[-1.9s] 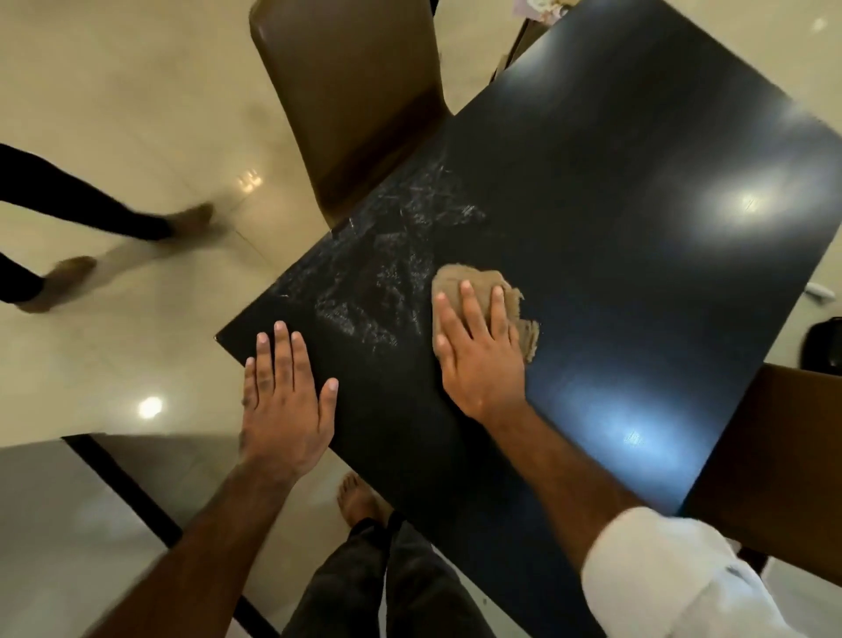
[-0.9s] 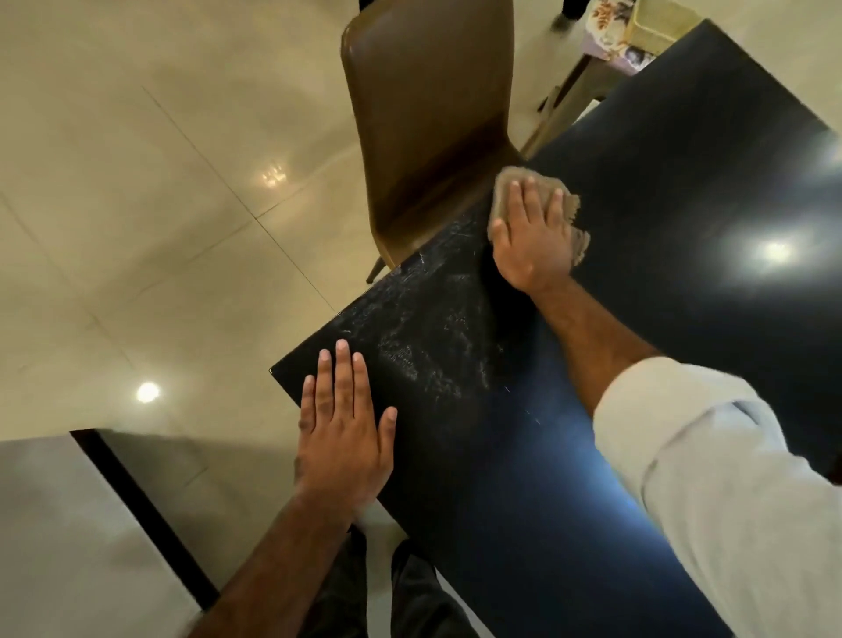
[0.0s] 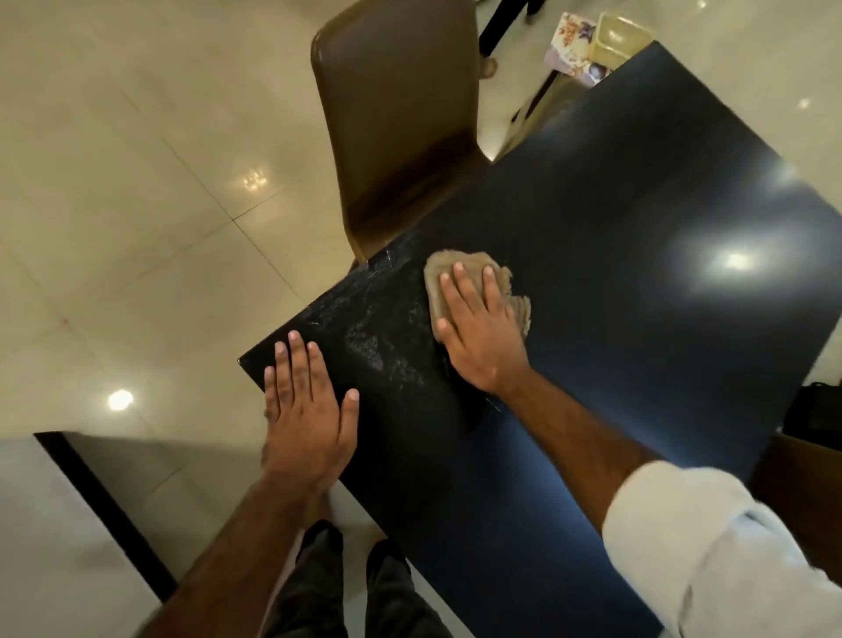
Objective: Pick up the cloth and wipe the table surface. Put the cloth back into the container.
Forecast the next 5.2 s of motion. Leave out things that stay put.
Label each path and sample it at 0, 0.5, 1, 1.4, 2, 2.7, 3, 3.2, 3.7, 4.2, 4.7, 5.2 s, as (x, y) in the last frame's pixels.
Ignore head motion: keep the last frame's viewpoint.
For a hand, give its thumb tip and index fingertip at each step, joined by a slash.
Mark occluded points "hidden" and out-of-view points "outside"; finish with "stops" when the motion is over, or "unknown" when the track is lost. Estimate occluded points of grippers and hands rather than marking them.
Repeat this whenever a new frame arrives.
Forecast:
brown cloth: (474, 289) (477, 308) (366, 281) (417, 272) (421, 333) (512, 311) (522, 319) (535, 253) (541, 347) (574, 587) outside outside
left hand: (349, 390)/(307, 345) (504, 341)/(491, 293) (389, 297)/(359, 253) (454, 294)/(428, 248) (457, 364)/(436, 312) (535, 345)/(532, 296) (442, 295)/(438, 244) (421, 289)/(415, 247) (440, 300)/(429, 259) (486, 456)/(484, 397) outside/(607, 619) outside
right hand: (441, 320)/(447, 276) (550, 351)/(554, 322) (551, 351)/(555, 322) (549, 353)/(552, 323) (565, 353)/(555, 322) (579, 376)/(569, 348) (490, 338)/(510, 294) (498, 259)/(517, 226) (493, 349)/(525, 319) (515, 584)/(568, 549) outside outside

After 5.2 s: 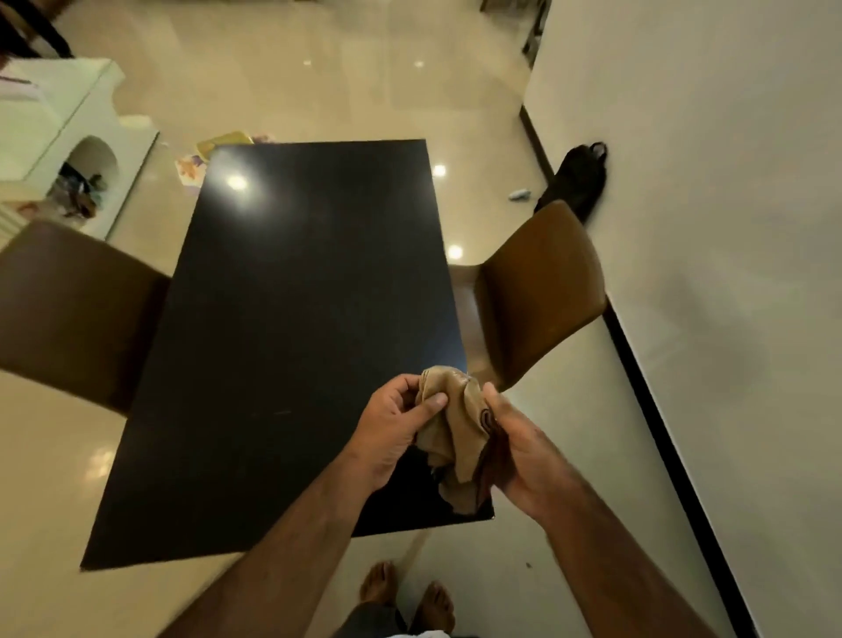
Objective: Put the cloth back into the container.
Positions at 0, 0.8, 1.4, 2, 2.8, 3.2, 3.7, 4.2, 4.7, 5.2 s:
brown cloth: (457, 431) (793, 297) (709, 123) (566, 20) outside outside (222, 80) (224, 145) stops
left hand: (446, 399)/(441, 385) (795, 285)/(766, 259) (706, 111)/(695, 103) (550, 43)/(519, 23) (348, 1)/outside (284, 25)/(250, 27) (224, 79)/(220, 94) (221, 146)/(224, 155) (223, 152)/(224, 162) (227, 156)/(230, 163)
right hand: (481, 391)/(452, 392) outside/(837, 262) (737, 114)/(737, 102) (573, 10)/(580, 6) outside outside (218, 66)/(206, 68) (212, 133)/(207, 137) (213, 143)/(208, 146) (205, 125)/(202, 127)

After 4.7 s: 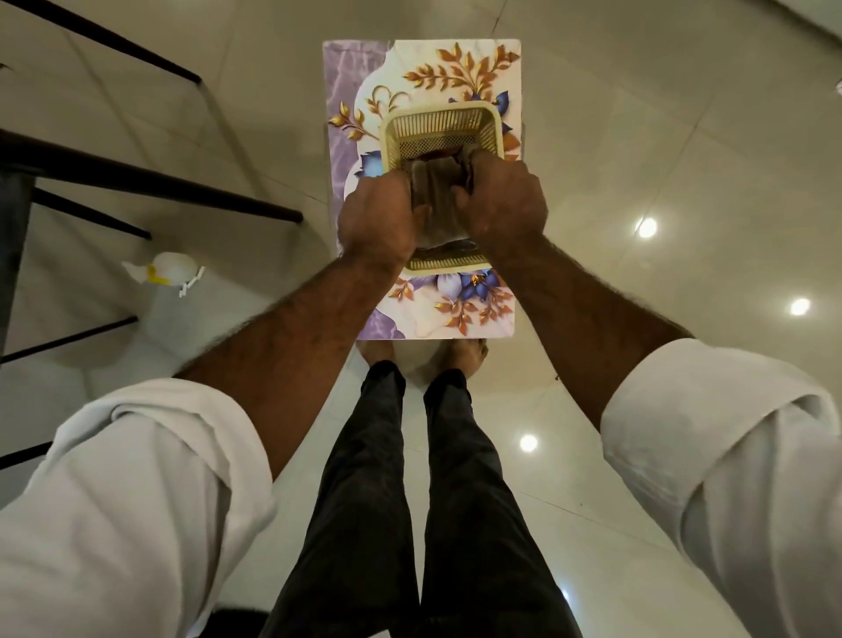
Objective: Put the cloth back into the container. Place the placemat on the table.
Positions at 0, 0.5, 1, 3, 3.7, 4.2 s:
brown cloth: (439, 204) (443, 201) (343, 151) (413, 232) (360, 336) (360, 336)
yellow plastic basket: (443, 184) (446, 187) (337, 129) (422, 218) (351, 334) (351, 334)
floral placemat: (425, 191) (425, 191) (430, 196) outside hidden hidden
left hand: (418, 194)/(396, 188) (405, 204)/(396, 204) (299, 175)/(298, 185) (384, 221)/(359, 224) unknown
right hand: (451, 177)/(476, 161) (533, 175)/(552, 167) (483, 257)/(518, 267) outside unknown

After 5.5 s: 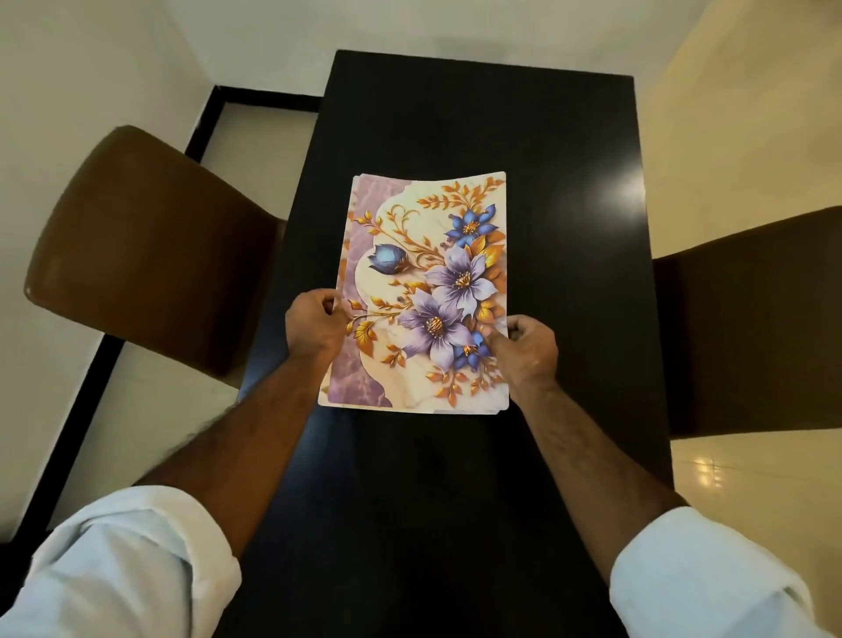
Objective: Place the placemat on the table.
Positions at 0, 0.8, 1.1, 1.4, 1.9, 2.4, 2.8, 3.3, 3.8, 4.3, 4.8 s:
floral placemat: (421, 292) (426, 284) (437, 255) (521, 264) (579, 301) (572, 307) (573, 303) (575, 303) stops
left hand: (345, 302)/(341, 301) (386, 318)/(343, 297) (375, 295)/(363, 302) (438, 284)/(442, 281) (504, 301)/(499, 300) (505, 305)/(487, 306) (511, 302)/(492, 304) (514, 300)/(494, 303) (508, 299)/(489, 306) (370, 317)/(295, 306) (358, 297)/(332, 315)
right hand: (487, 332)/(493, 328) (488, 337)/(494, 333) (502, 345)/(514, 349) (595, 327)/(605, 316) (650, 346)/(656, 341) (651, 344)/(662, 350) (659, 341)/(667, 347) (658, 343)/(665, 349) (657, 345)/(670, 353) (432, 351)/(461, 339) (414, 364)/(446, 353)

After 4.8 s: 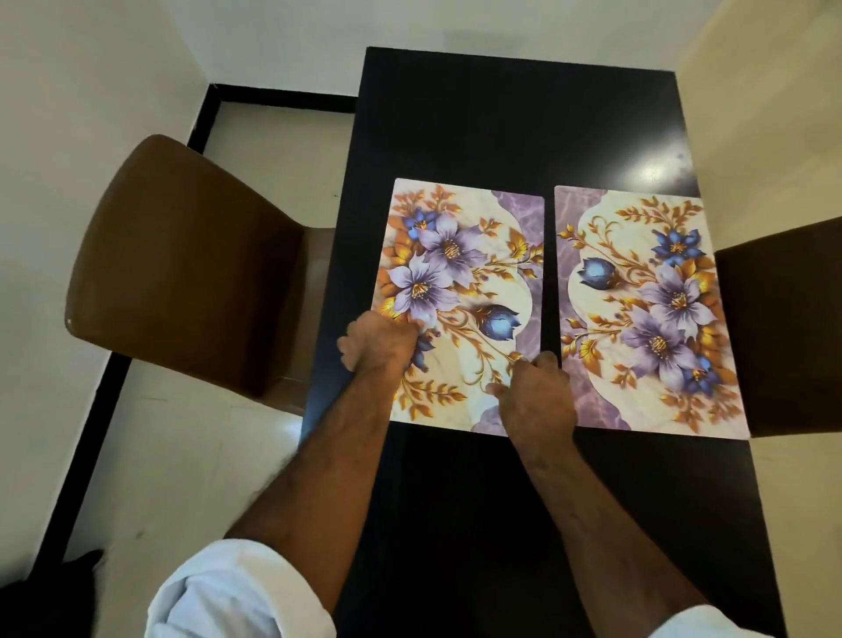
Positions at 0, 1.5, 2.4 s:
floral placemat: (460, 300) (413, 283) (412, 282)
left hand: (425, 316)/(393, 334) (334, 304)/(321, 296) (335, 304)/(320, 299)
right hand: (491, 384)/(520, 370) (460, 342)/(496, 322) (461, 341)/(498, 320)

